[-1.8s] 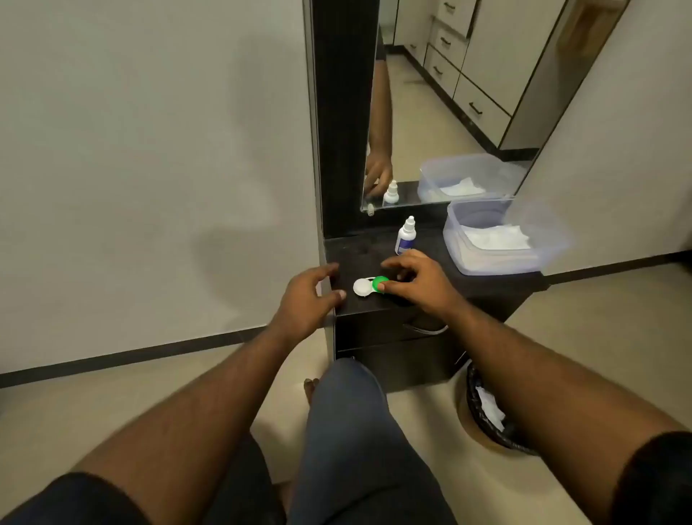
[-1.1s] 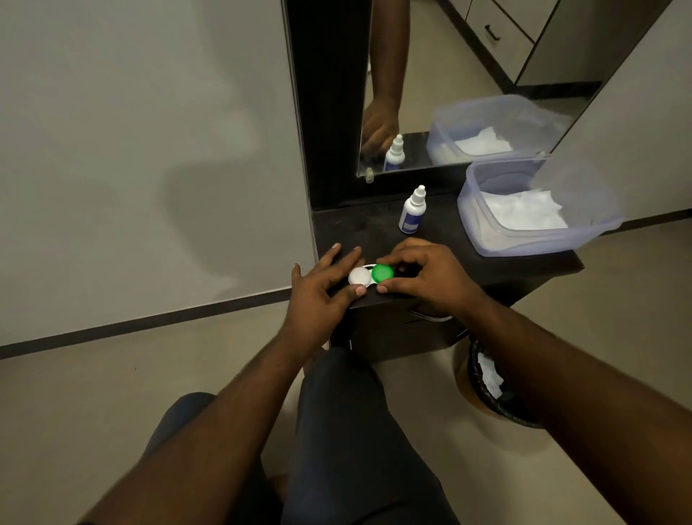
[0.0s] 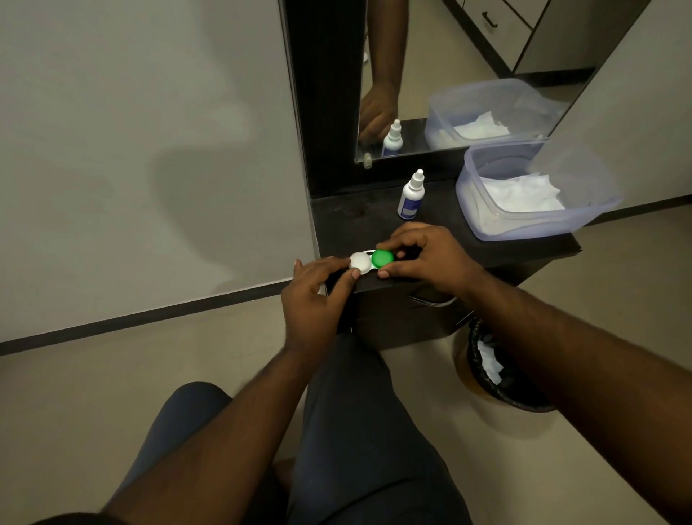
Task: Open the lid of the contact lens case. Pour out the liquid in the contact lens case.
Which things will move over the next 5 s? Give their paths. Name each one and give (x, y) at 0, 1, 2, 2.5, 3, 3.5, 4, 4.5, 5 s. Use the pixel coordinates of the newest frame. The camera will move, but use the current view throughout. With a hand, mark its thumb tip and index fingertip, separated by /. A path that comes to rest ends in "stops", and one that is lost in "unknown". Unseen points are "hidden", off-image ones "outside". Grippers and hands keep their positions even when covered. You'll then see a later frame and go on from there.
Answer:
white contact lens case base: (371, 261) (370, 262) (366, 272) (365, 273) (366, 271) (366, 274) (368, 273) (366, 272) (459, 287)
translucent white lens case cap: (360, 262) hidden (348, 243) stops
green lens case cap: (383, 259) (383, 260) (377, 270) (378, 271) (379, 269) (379, 270) (374, 236) stops
left hand: (354, 273)/(350, 255) (342, 214)/(346, 223) (371, 283)/(357, 259) (370, 284)/(359, 263) (373, 282)/(361, 267) (372, 282)/(357, 271) (370, 282)/(357, 265) (369, 281)/(356, 266) (455, 305)/(443, 276)
right hand: (380, 274)/(376, 245) (379, 277)/(375, 247) (375, 285)/(371, 261) (378, 285)/(361, 257) (378, 288)/(369, 251) (383, 282)/(365, 259) (378, 250)/(375, 231) (405, 248)/(405, 223) (458, 306)/(470, 265)

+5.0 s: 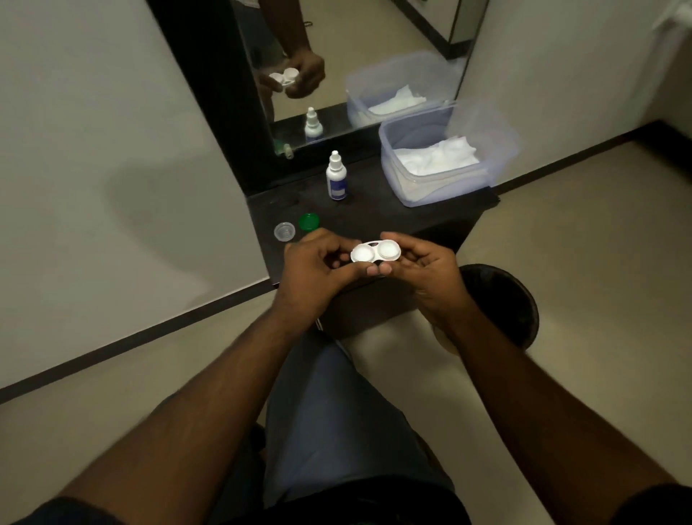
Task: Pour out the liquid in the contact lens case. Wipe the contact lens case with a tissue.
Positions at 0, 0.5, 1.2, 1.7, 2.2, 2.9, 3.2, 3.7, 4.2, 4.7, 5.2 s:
white contact lens case base: (375, 252) (546, 252) (528, 255) (528, 238) (528, 238) (359, 220) (331, 232) (326, 234) stops
white tissue sheet: hidden hidden hidden hidden hidden hidden hidden hidden (421, 157) (403, 161) (430, 145)
left hand: (375, 269)/(363, 246) (435, 238)/(436, 213) (409, 244)/(424, 221) (414, 239)/(426, 217) (418, 238)/(429, 218) (303, 259)/(305, 246) (292, 260)/(295, 249) (316, 232)/(317, 232) (399, 224)/(387, 213) (395, 226)/(383, 205) (395, 226)/(382, 206)
right hand: (382, 270)/(388, 231) (534, 261)/(545, 244) (526, 266)/(518, 246) (531, 240)/(515, 226) (522, 252)/(533, 233) (366, 234)/(367, 204) (341, 244)/(341, 216) (353, 228)/(354, 209) (433, 153)/(428, 151) (416, 178)/(412, 181) (430, 130)/(426, 129)

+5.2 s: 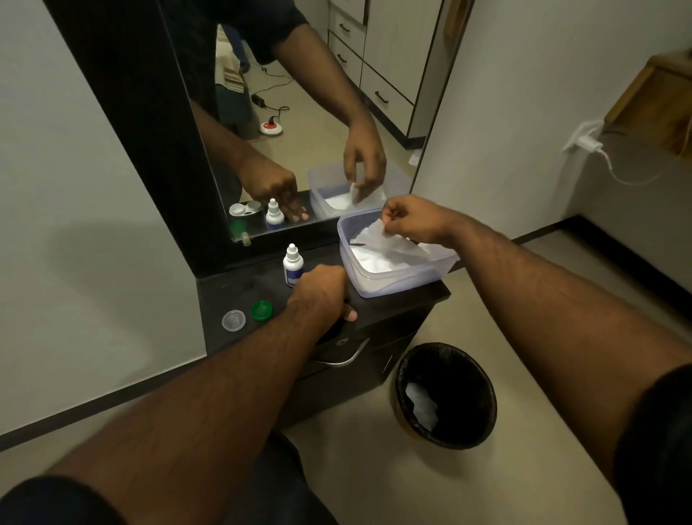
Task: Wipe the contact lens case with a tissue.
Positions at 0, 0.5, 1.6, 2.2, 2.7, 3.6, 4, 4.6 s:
white contact lens case base: (276, 338) (276, 338) (276, 338) (276, 338) (285, 344) (251, 398) (220, 434) (229, 389)
white tissue sheet: (387, 242) (388, 249) (386, 211) (338, 284) (352, 372) (290, 406) (286, 418) (279, 403)
left hand: (353, 317)/(341, 295) (352, 315)/(338, 300) (351, 316)/(337, 297) (268, 343)/(262, 317) (290, 349)/(284, 329) (257, 361)/(271, 366) (237, 399)/(264, 383) (238, 369)/(255, 347)
right hand: (387, 229)/(384, 228) (391, 245)/(388, 239) (398, 191)/(396, 194) (346, 276)/(344, 244) (352, 344)/(355, 346) (267, 375)/(258, 364) (272, 389)/(272, 379) (275, 397)/(254, 375)

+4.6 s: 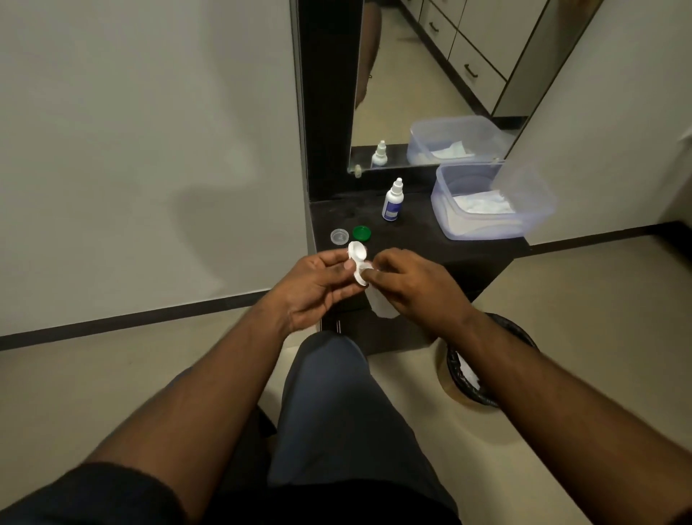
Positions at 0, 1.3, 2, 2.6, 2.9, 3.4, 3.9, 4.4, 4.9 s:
white contact lens case base: (360, 263) (369, 252) stops
white tissue sheet: (379, 297) (383, 285) (378, 279) (360, 301) (376, 274) (369, 249) (361, 274) (353, 299) (369, 288)
left hand: (353, 263)/(363, 253) (363, 247)/(365, 248) stops
right hand: (377, 291)/(364, 271) (375, 258)/(361, 254) (375, 257)/(364, 245) (365, 262)/(356, 257) (398, 251)/(386, 240) (379, 265)/(365, 254) (389, 262)/(377, 257) (363, 265)/(352, 260) (374, 261)/(370, 249)

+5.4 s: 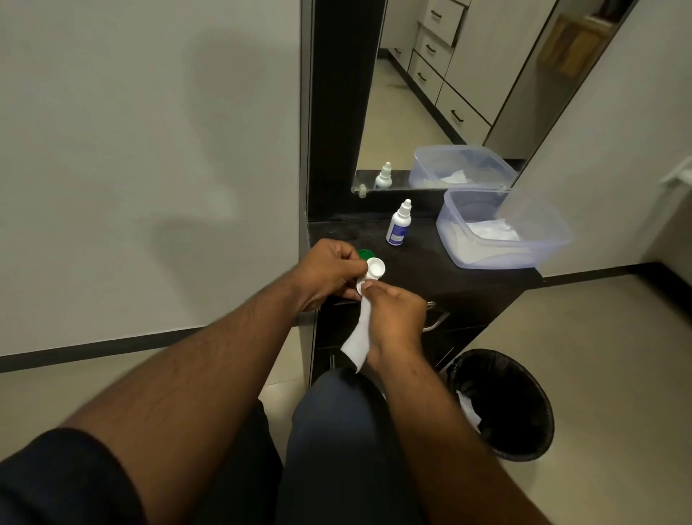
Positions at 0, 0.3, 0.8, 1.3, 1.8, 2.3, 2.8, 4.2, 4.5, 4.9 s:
white contact lens case base: (371, 275) (369, 274) (370, 292) (365, 295) (370, 289) stops
white tissue sheet: (359, 334) (368, 339) (369, 321) (370, 303) (372, 286) (368, 347) (391, 332) (369, 292) (372, 295) (395, 342)
left hand: (364, 274)/(365, 273) (359, 274)/(362, 273) (371, 277)/(370, 282) (370, 284)/(366, 284) (364, 289)/(362, 285) stops
right hand: (360, 284)/(359, 281) (357, 284)/(351, 284) (394, 298)/(364, 289) (405, 288)/(385, 283) (392, 302)/(378, 292) (364, 307)/(353, 301) (382, 291)/(378, 279) (369, 301)/(370, 291) (370, 289)/(373, 287) (384, 302)/(385, 310)

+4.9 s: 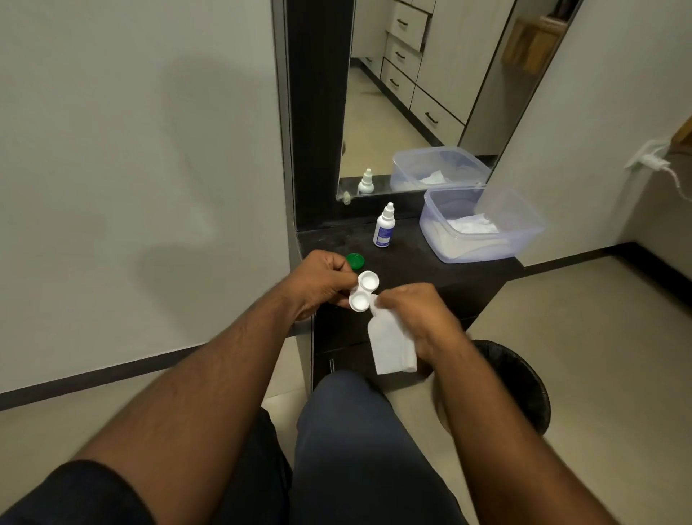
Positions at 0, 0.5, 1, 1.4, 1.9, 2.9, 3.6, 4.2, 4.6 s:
white tissue sheet: (390, 339) (379, 342) (379, 343) (370, 327) (370, 329) (365, 323) (362, 332) (366, 298) (369, 353)
left hand: (353, 289)/(353, 288) (352, 286)/(354, 284) (354, 278)/(353, 277) (359, 287)/(364, 248) (359, 291)/(370, 261) (358, 286)/(366, 260) (357, 282)/(352, 262) (356, 282)/(352, 272) (358, 282)/(354, 266)
right hand: (376, 301)/(378, 310) (370, 302)/(369, 314) (376, 302)/(373, 304) (373, 292)/(370, 290) (376, 298)/(373, 295) (368, 306)/(364, 301) (363, 313)/(363, 303) (361, 309)/(361, 307) (358, 309)/(360, 308)

